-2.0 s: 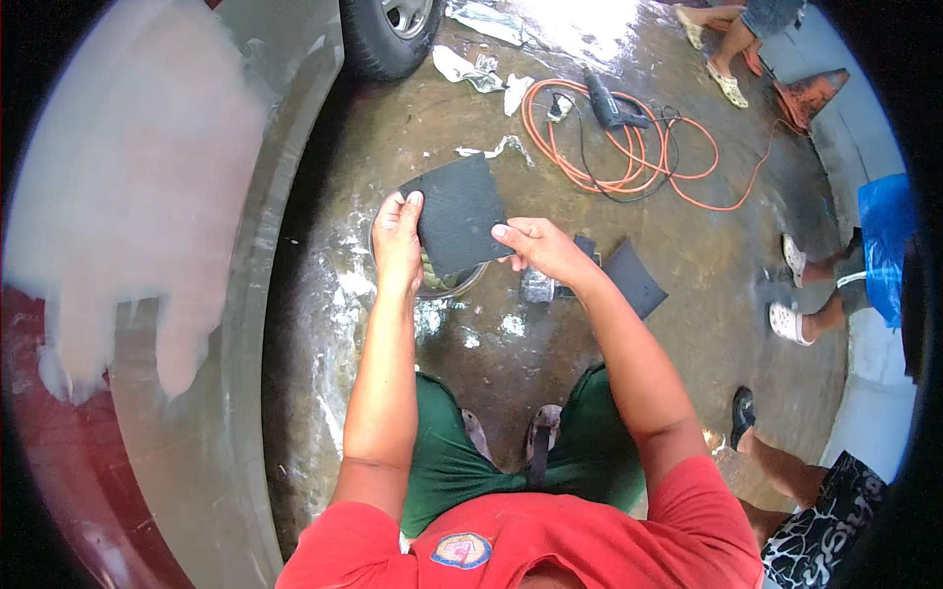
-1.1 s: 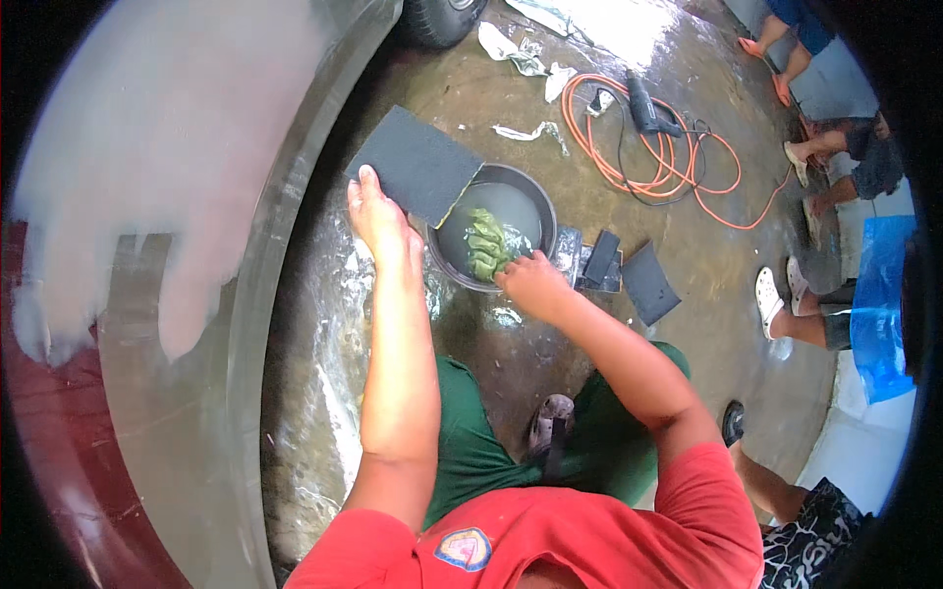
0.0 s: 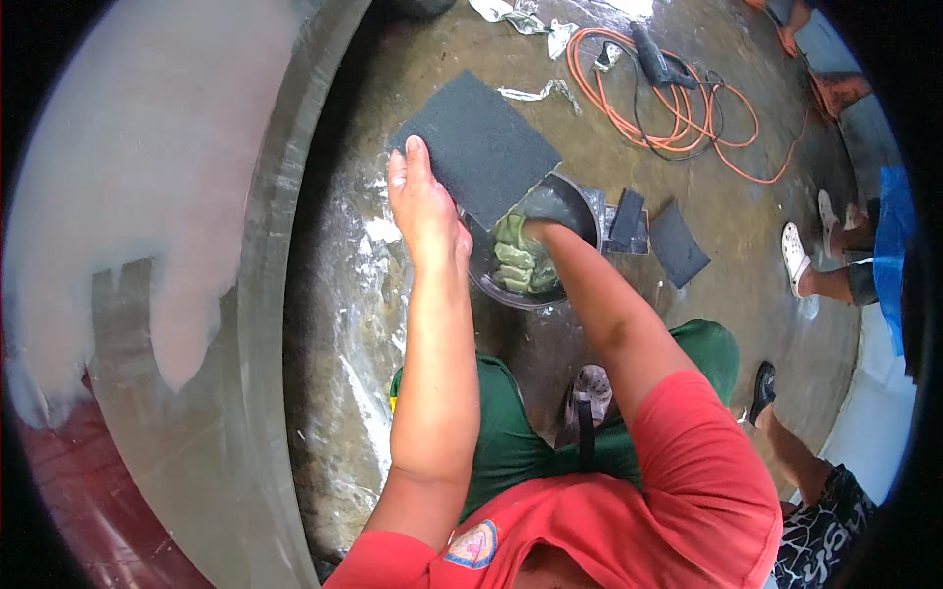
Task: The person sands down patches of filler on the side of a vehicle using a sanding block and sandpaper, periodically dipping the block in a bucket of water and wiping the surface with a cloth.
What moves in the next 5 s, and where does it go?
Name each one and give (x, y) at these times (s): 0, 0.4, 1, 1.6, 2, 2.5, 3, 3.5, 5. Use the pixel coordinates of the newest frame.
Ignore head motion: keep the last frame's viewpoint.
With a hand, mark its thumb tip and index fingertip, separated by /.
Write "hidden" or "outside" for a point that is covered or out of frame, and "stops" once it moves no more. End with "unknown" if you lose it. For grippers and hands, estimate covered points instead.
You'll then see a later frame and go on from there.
black sandpaper sheet: (476, 149) (476, 158) (489, 153) (484, 156) (480, 153) (471, 146) (473, 144) (572, 166) (576, 176)
grey sanding block: hidden hidden hidden hidden hidden hidden (541, 219) (601, 153) (582, 160)
green cloth: (519, 255) (512, 258) (516, 259) (514, 262) (517, 268) (526, 274) stops
left hand: (412, 134)/(414, 131) (411, 141)/(415, 136) (422, 135)/(427, 129) (421, 135)/(431, 127) (420, 131)/(424, 127) (416, 127)/(412, 127) (437, 122)/(442, 116) (551, 145)/(563, 140) (571, 159)/(568, 147)
right hand: (519, 231)/(524, 226) (517, 232)/(521, 226) (518, 233)/(520, 227) (517, 238)/(518, 232) (516, 242)/(516, 235) (512, 238)/(527, 232) (545, 241)/(552, 228) (600, 180)/(619, 136) (590, 183)/(609, 137)

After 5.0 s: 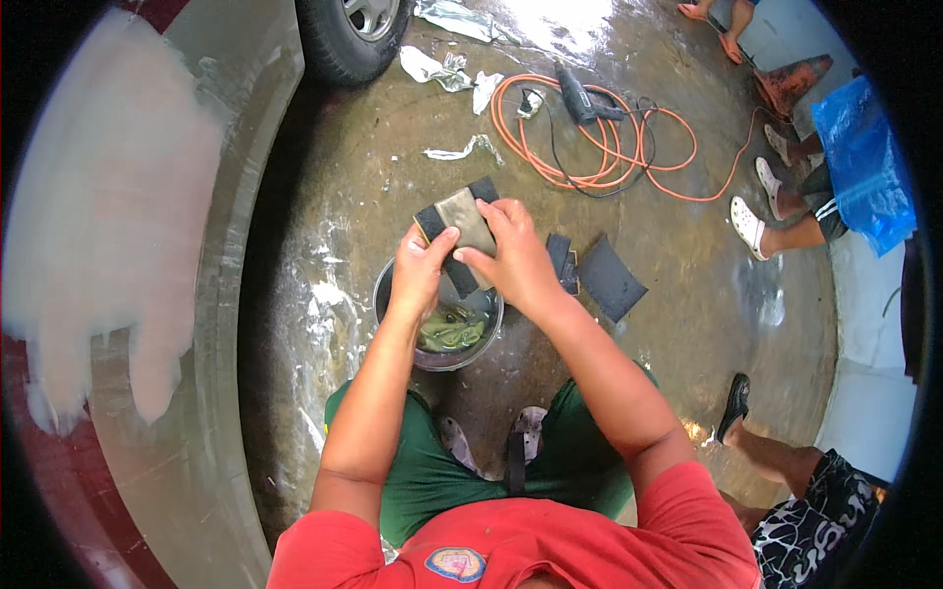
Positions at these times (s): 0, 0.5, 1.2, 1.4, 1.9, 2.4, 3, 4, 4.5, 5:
black sandpaper sheet: (460, 239) (445, 230) (511, 201) (527, 241) (510, 389) (436, 380) (212, 330) hidden hidden hidden
grey sanding block: (464, 222) (441, 227) hidden hidden hidden hidden hidden hidden hidden hidden
green cloth: (449, 330) (449, 330) (448, 331) (429, 345) (429, 379) (484, 513) hidden hidden hidden hidden
left hand: (453, 224)/(454, 211) (447, 232)/(451, 236) (456, 337)/(433, 321) (434, 336)/(427, 325) (401, 309)/(416, 320) (471, 440)/(409, 366) unknown
right hand: (473, 243)/(489, 196) (466, 255)/(471, 211) (514, 201)/(525, 189) (530, 222)/(537, 214) (510, 361)/(500, 360) (423, 345)/(437, 317) (171, 284)/(246, 292) unknown

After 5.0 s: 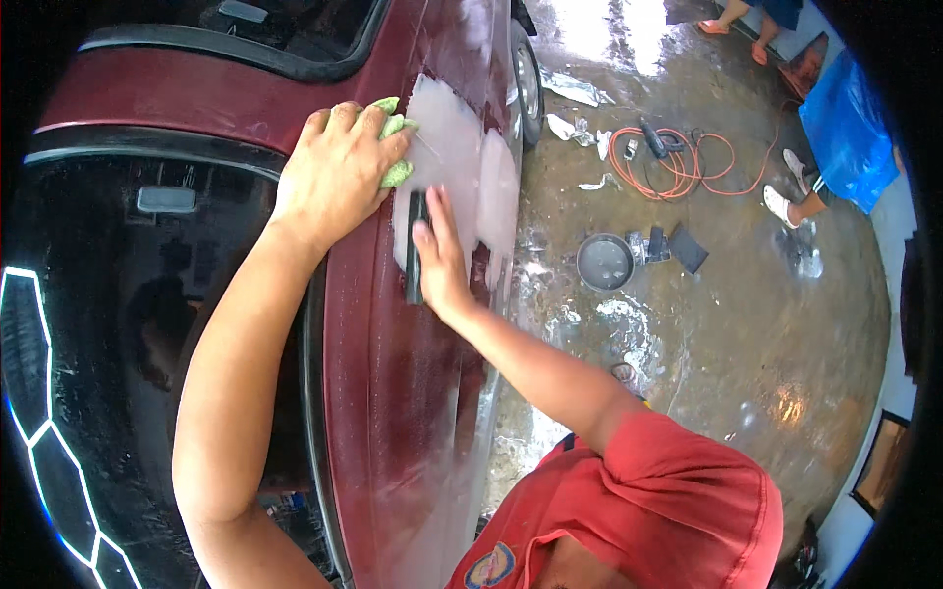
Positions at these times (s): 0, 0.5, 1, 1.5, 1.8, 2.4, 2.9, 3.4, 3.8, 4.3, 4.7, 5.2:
black sandpaper sheet: (414, 247) (411, 229) (418, 168) (428, 124) (407, 229) (425, 124) (423, 126) (417, 143) (419, 126) (419, 146) (419, 132) (404, 166)
green cloth: (392, 143) (386, 136) (380, 126) (385, 132) (387, 136) (386, 134) (387, 136) (388, 135) (388, 147) (389, 140) stops
left hand: (383, 165)/(412, 121) (382, 161)/(388, 132) (374, 148)/(377, 122) (380, 147)/(386, 127) stops
right hand: (419, 185)/(432, 156) (414, 176)/(431, 149) (421, 135)/(436, 108) (427, 111)/(441, 89) (412, 176)/(427, 146) (430, 105)/(445, 83) (428, 107)/(442, 84) (419, 130)/(436, 101) (426, 111)/(436, 89) (417, 131)/(431, 104) (424, 114)/(437, 92) (409, 143)/(425, 115)

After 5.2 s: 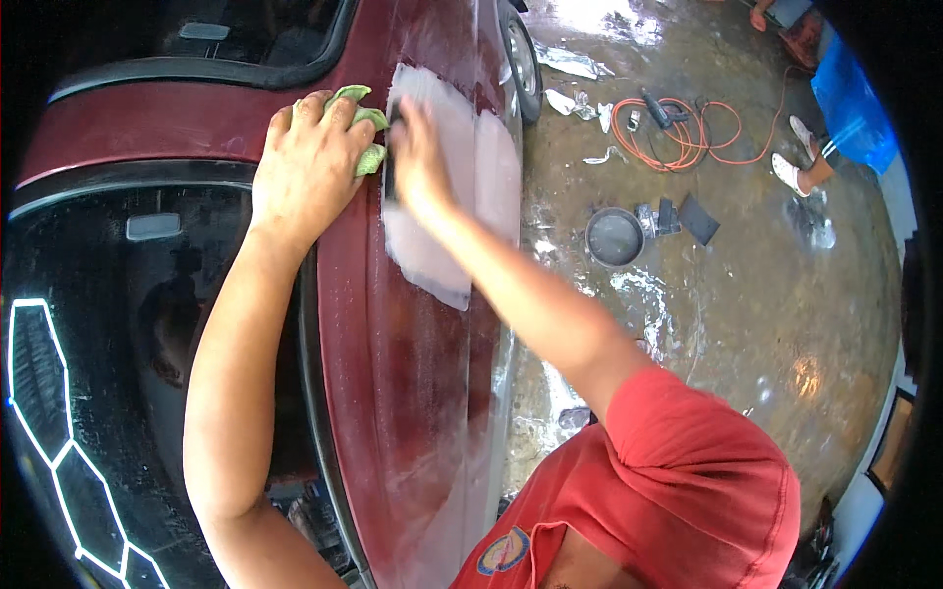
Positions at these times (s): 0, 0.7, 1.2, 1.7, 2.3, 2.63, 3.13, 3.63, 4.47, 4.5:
black sandpaper sheet: (392, 155) (397, 111) (408, 102) (404, 136) (399, 226) (406, 161) (400, 221) (410, 224) (397, 219) (397, 219)
left hand: (358, 147)/(365, 120) (358, 149)/(364, 121) (357, 151)/(362, 122) (373, 159)/(361, 129) (365, 156)/(367, 122) (358, 155)/(365, 123) (360, 156)/(369, 125) (358, 161)/(371, 128) (355, 146)/(364, 119) (354, 146)/(363, 118)
right hand: (394, 131)/(409, 101) (396, 96)/(408, 70) (405, 90)/(418, 63) (403, 121)/(412, 95) (398, 184)/(400, 149) (408, 140)/(418, 113) (401, 181)/(409, 150) (406, 190)/(409, 159) (402, 157)/(414, 129) (400, 161)/(412, 133)

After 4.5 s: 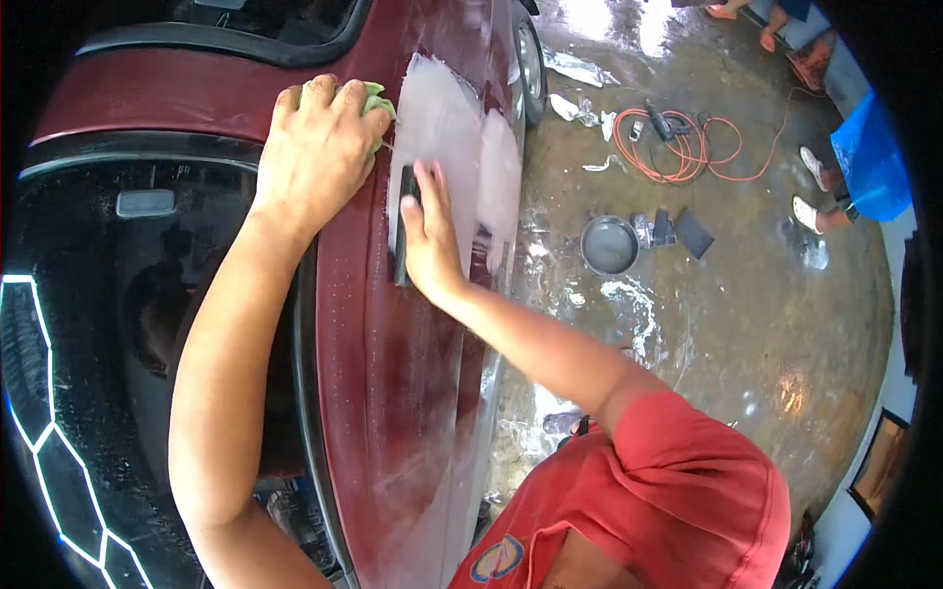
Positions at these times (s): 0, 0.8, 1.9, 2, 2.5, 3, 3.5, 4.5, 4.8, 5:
black sandpaper sheet: (402, 227) (398, 177) (417, 153) (429, 97) (434, 97) (424, 127) (409, 191) (411, 228) (428, 142) (413, 190)
green cloth: (377, 106) (374, 98) (377, 99) (380, 106) (383, 111) (381, 114) (382, 118) (389, 120) stops
left hand: (361, 140)/(376, 108) (371, 122)/(375, 107) (370, 133)/(385, 99) (371, 135)/(383, 102) (374, 134)/(383, 108) (372, 146)/(381, 120) (372, 147)/(379, 124) (370, 153)/(385, 122) stops
right hand: (410, 161)/(424, 129) (405, 136)/(421, 108) (420, 130)/(429, 97) (430, 85)/(440, 58) (435, 81)/(444, 59) (424, 112)/(436, 86) (415, 150)/(427, 118) (414, 187)/(417, 148) (430, 126)/(443, 99) (422, 151)/(434, 123)

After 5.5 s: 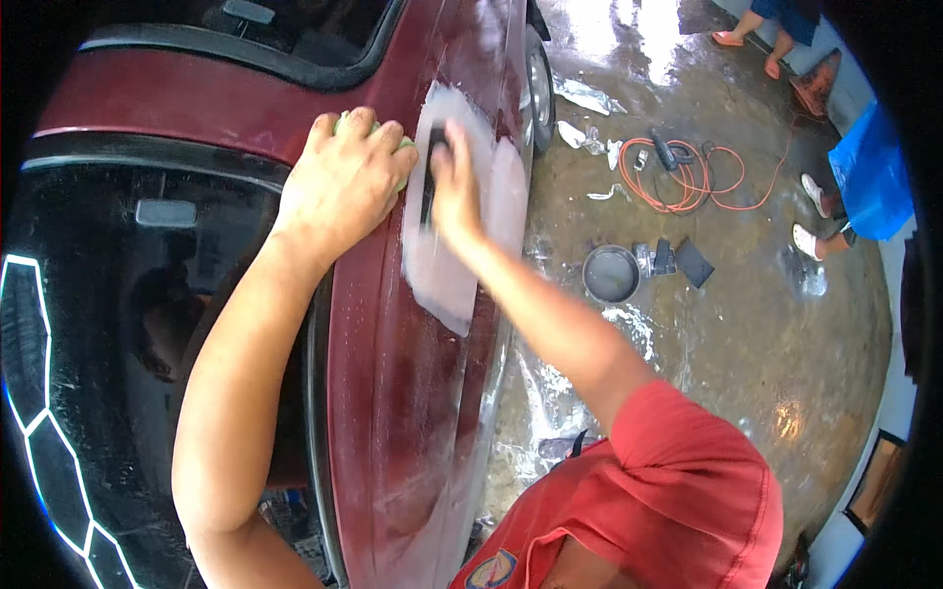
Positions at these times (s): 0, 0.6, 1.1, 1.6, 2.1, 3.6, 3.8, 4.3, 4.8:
black sandpaper sheet: (430, 177) (457, 129) (452, 143) (445, 183) (422, 227) (418, 250) (439, 123) (441, 137) (454, 142)
right hand: (440, 154)/(452, 126) (455, 117)/(467, 94) (453, 135)/(467, 109) (450, 168)/(460, 142) (429, 188)/(443, 158) (421, 199)/(432, 168) (442, 106)/(454, 86) (444, 122)/(458, 101) (455, 133)/(467, 106)

